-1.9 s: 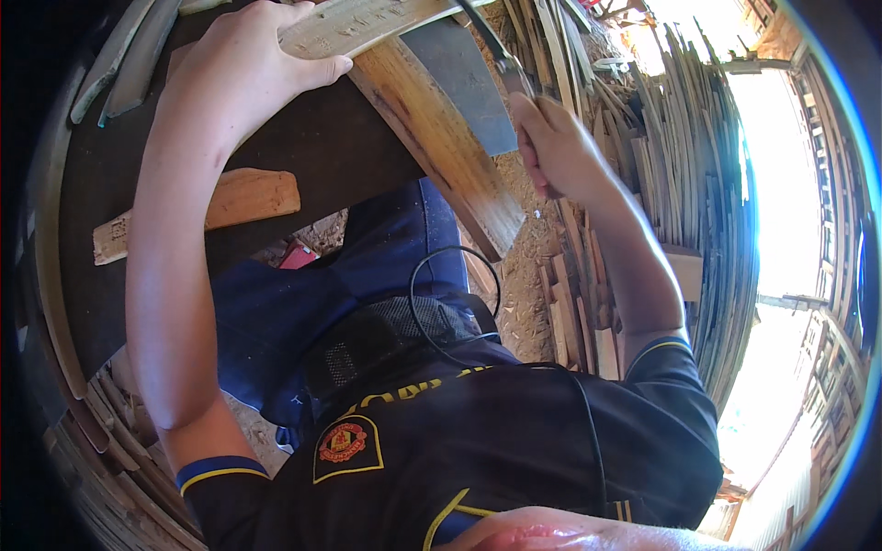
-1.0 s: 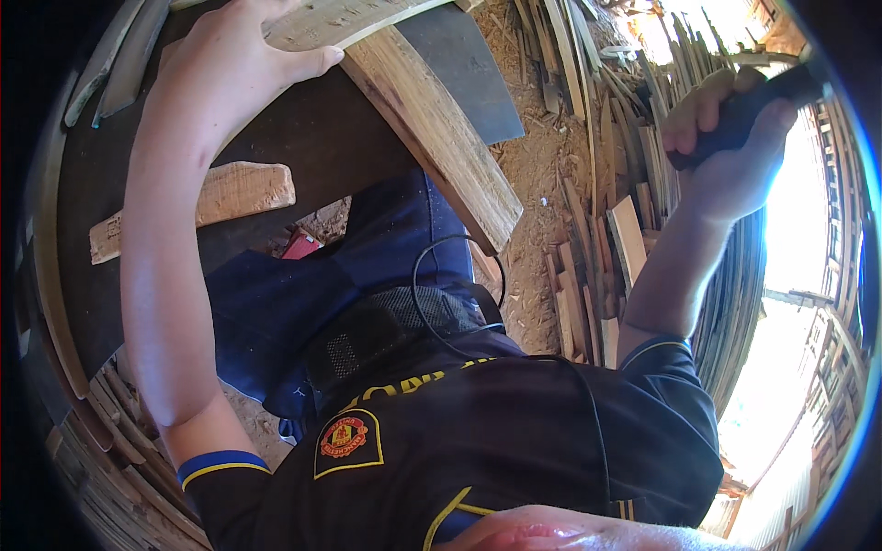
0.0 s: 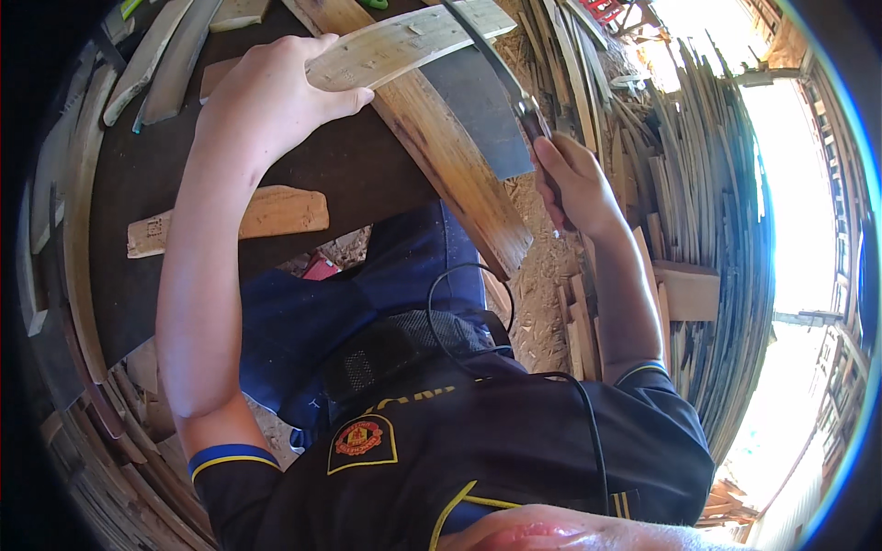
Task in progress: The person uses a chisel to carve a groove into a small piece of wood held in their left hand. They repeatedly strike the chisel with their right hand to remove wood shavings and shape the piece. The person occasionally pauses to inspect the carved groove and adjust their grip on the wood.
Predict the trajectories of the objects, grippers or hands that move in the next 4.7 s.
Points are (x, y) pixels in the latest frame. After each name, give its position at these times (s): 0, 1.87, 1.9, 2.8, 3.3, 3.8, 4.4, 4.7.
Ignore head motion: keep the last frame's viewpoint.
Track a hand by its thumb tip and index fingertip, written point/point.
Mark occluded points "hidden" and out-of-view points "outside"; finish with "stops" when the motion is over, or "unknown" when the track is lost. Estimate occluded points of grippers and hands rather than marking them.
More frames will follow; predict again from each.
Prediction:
curved pale wooden piece: (393, 45) (343, 46) (345, 46) (344, 50) (348, 53) (340, 51) (347, 52) (340, 56)
long chisel blade with wooden handle: (524, 105) (515, 91) (507, 99) (533, 89) (572, 113) (538, 99) (534, 99) (584, 93)
left hand: (353, 102)/(326, 40) (303, 72)/(294, 53) (304, 71)/(295, 53) (317, 70)/(298, 54) (317, 70)/(300, 61) (310, 73)/(296, 64) (305, 73)/(290, 64) (301, 76)/(288, 73)
right hand: (536, 138)/(533, 165) (513, 137)/(516, 147) (509, 142)/(513, 150) (539, 132)/(546, 143) (564, 151)/(568, 176) (531, 141)/(541, 153) (561, 121)/(564, 139) (571, 136)/(572, 146)

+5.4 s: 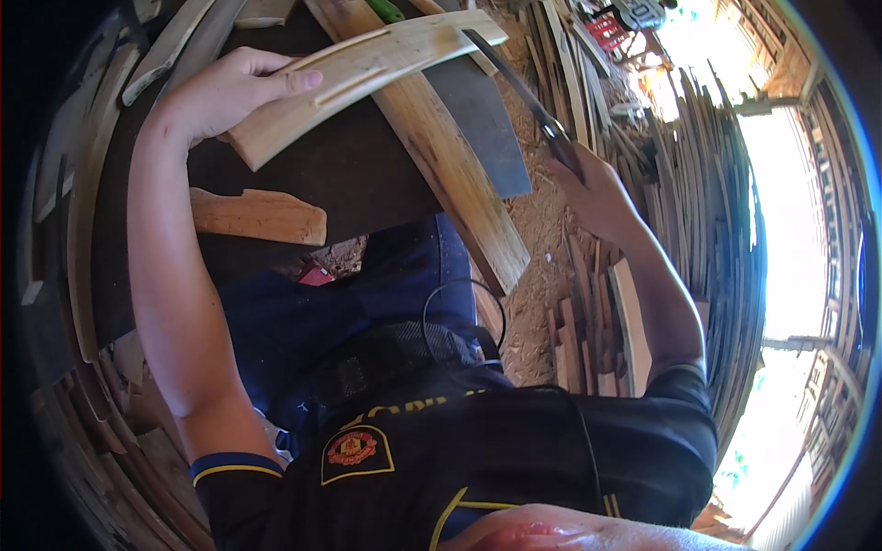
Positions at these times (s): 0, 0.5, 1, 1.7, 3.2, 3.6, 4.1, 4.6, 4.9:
curved pale wooden piece: (358, 69) (361, 67) (353, 66) (360, 73) (348, 74) (360, 86) stops
long chisel blade with wooden handle: (551, 128) (583, 119) (603, 113) (565, 140) (677, 141) (607, 168) (657, 115) (625, 112) (540, 140)
left hand: (321, 83)/(303, 75) (313, 77)/(292, 75) (312, 79)/(286, 79) (317, 79)/(285, 81) (297, 86)/(266, 91) (304, 88)/(270, 92) (308, 94)/(273, 101) (307, 96)/(270, 116) (306, 96)/(268, 114)
right hand: (561, 159)/(566, 160) (580, 149)/(590, 150) (591, 153)/(590, 168) (591, 154)/(582, 199) (646, 177)/(626, 200) (596, 190)/(590, 213) (649, 149)/(624, 165) (624, 156)/(618, 167) (574, 152)/(577, 177)

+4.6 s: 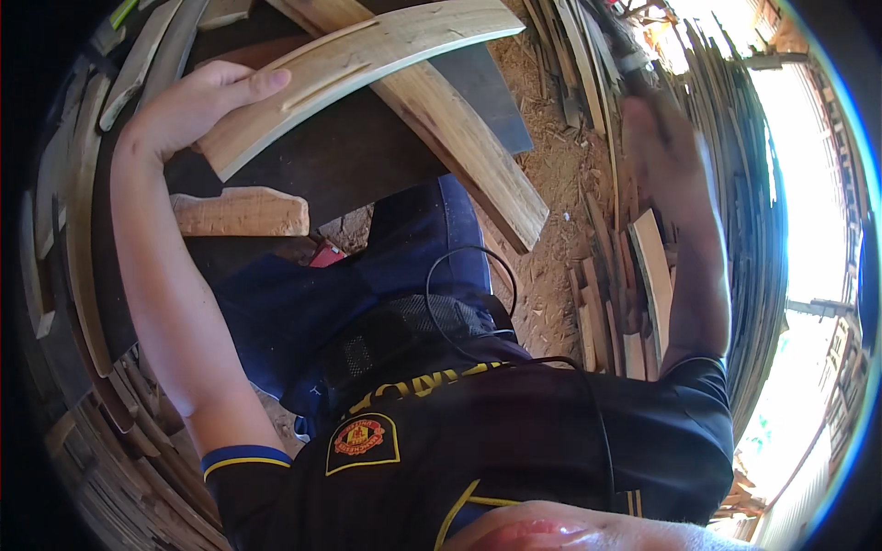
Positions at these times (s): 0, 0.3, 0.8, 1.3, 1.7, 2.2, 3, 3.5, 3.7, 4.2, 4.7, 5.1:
curved pale wooden piece: (350, 62) (352, 62) (360, 67) (362, 71) (359, 68) (368, 68) (367, 30) (368, 39) (375, 36) (376, 32) (382, 10) (375, 16)
long chisel blade with wooden handle: (631, 63) (542, 99) (541, 98) (555, 110) (537, 119) (536, 120) (521, 36) (522, 35) (528, 37) (504, 42) (538, 94) (532, 98)
left hand: (287, 79)/(258, 104) (287, 79)/(257, 102) (297, 76)/(263, 95) (302, 86)/(268, 98) (287, 81)/(253, 96) (291, 88)/(256, 105) (246, 27)/(279, 58) (262, 44)/(267, 42) (255, 37)/(249, 37) (271, 102)/(261, 40) (279, 61)/(267, 2) (295, 81)/(271, 28)
right hand: (634, 110)/(630, 123) (579, 108)/(587, 136) (567, 123)/(571, 148) (574, 147)/(577, 176) (564, 156)/(560, 176) (566, 143)/(561, 168) (501, 70)/(493, 94) (496, 69)/(489, 73) (500, 70)/(492, 59) (498, 85)/(495, 70) (527, 142)/(531, 118) (530, 138)/(536, 125)

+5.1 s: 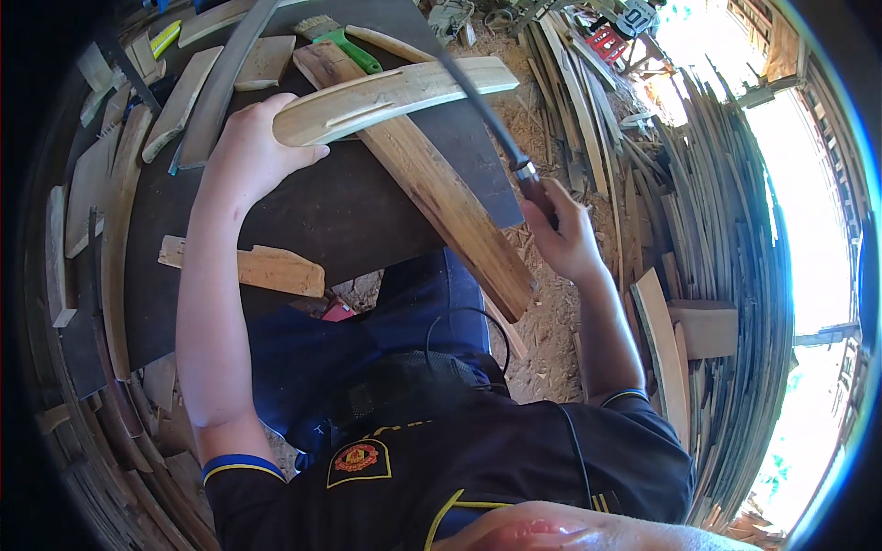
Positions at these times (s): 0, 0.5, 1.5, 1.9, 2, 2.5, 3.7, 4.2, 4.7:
long chisel blade with wooden handle: (524, 171) (629, 146) (517, 171) (513, 172) (516, 175) (521, 226) (455, 278) (450, 276) (455, 271)
left hand: (317, 153)/(296, 100) (325, 152)/(293, 101) (327, 151)/(299, 101) (330, 155)/(297, 104) (332, 152)/(297, 99) (345, 137)/(297, 80) (361, 124)/(364, 144) (371, 116)/(373, 134) (377, 141)/(390, 127)
right hand: (522, 209)/(528, 196) (574, 168)/(563, 191) (543, 186)/(556, 206) (538, 189)/(546, 210) (538, 198)/(539, 227) (578, 286)/(565, 298) (501, 358)/(490, 348) (488, 352)/(479, 341) (495, 342)/(481, 334)

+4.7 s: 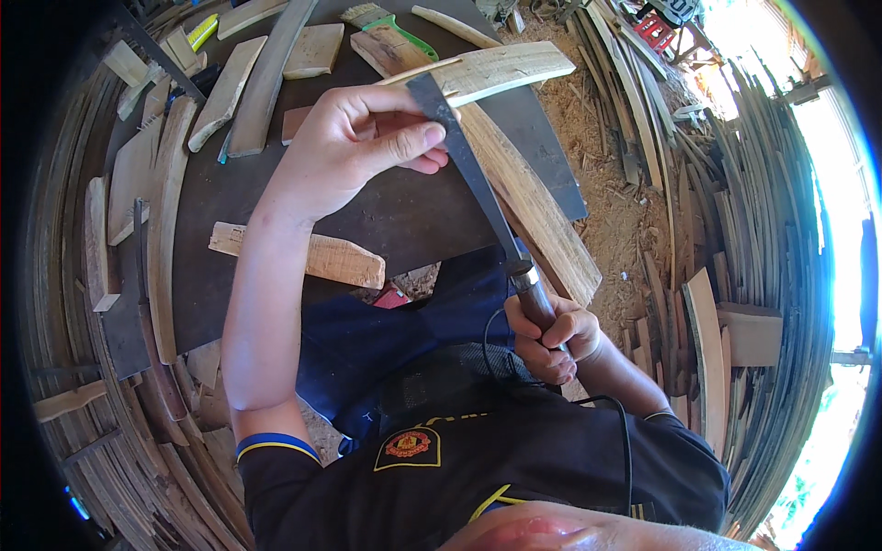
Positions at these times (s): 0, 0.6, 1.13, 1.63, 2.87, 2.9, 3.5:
curved pale wooden piece: (458, 79) (458, 79) (433, 92) (432, 92) (625, 255) (618, 265) (692, 293)
long chisel blade with wooden handle: (518, 267) (526, 173) (373, 58) (310, 26) stops
left hand: (439, 132)/(451, 116) (415, 96)/(409, 93) (394, 95)/(387, 75) (411, 128)/(375, 83) (596, 294)/(618, 242) (594, 290)/(616, 238) (464, 253)/(482, 204)
right hand: (552, 339)/(538, 330) (591, 267)/(535, 218) (384, 8)/(391, 14) (515, 89)/(495, 80) (620, 247)/(597, 246) (612, 261)/(593, 262) (695, 318)/(688, 305)

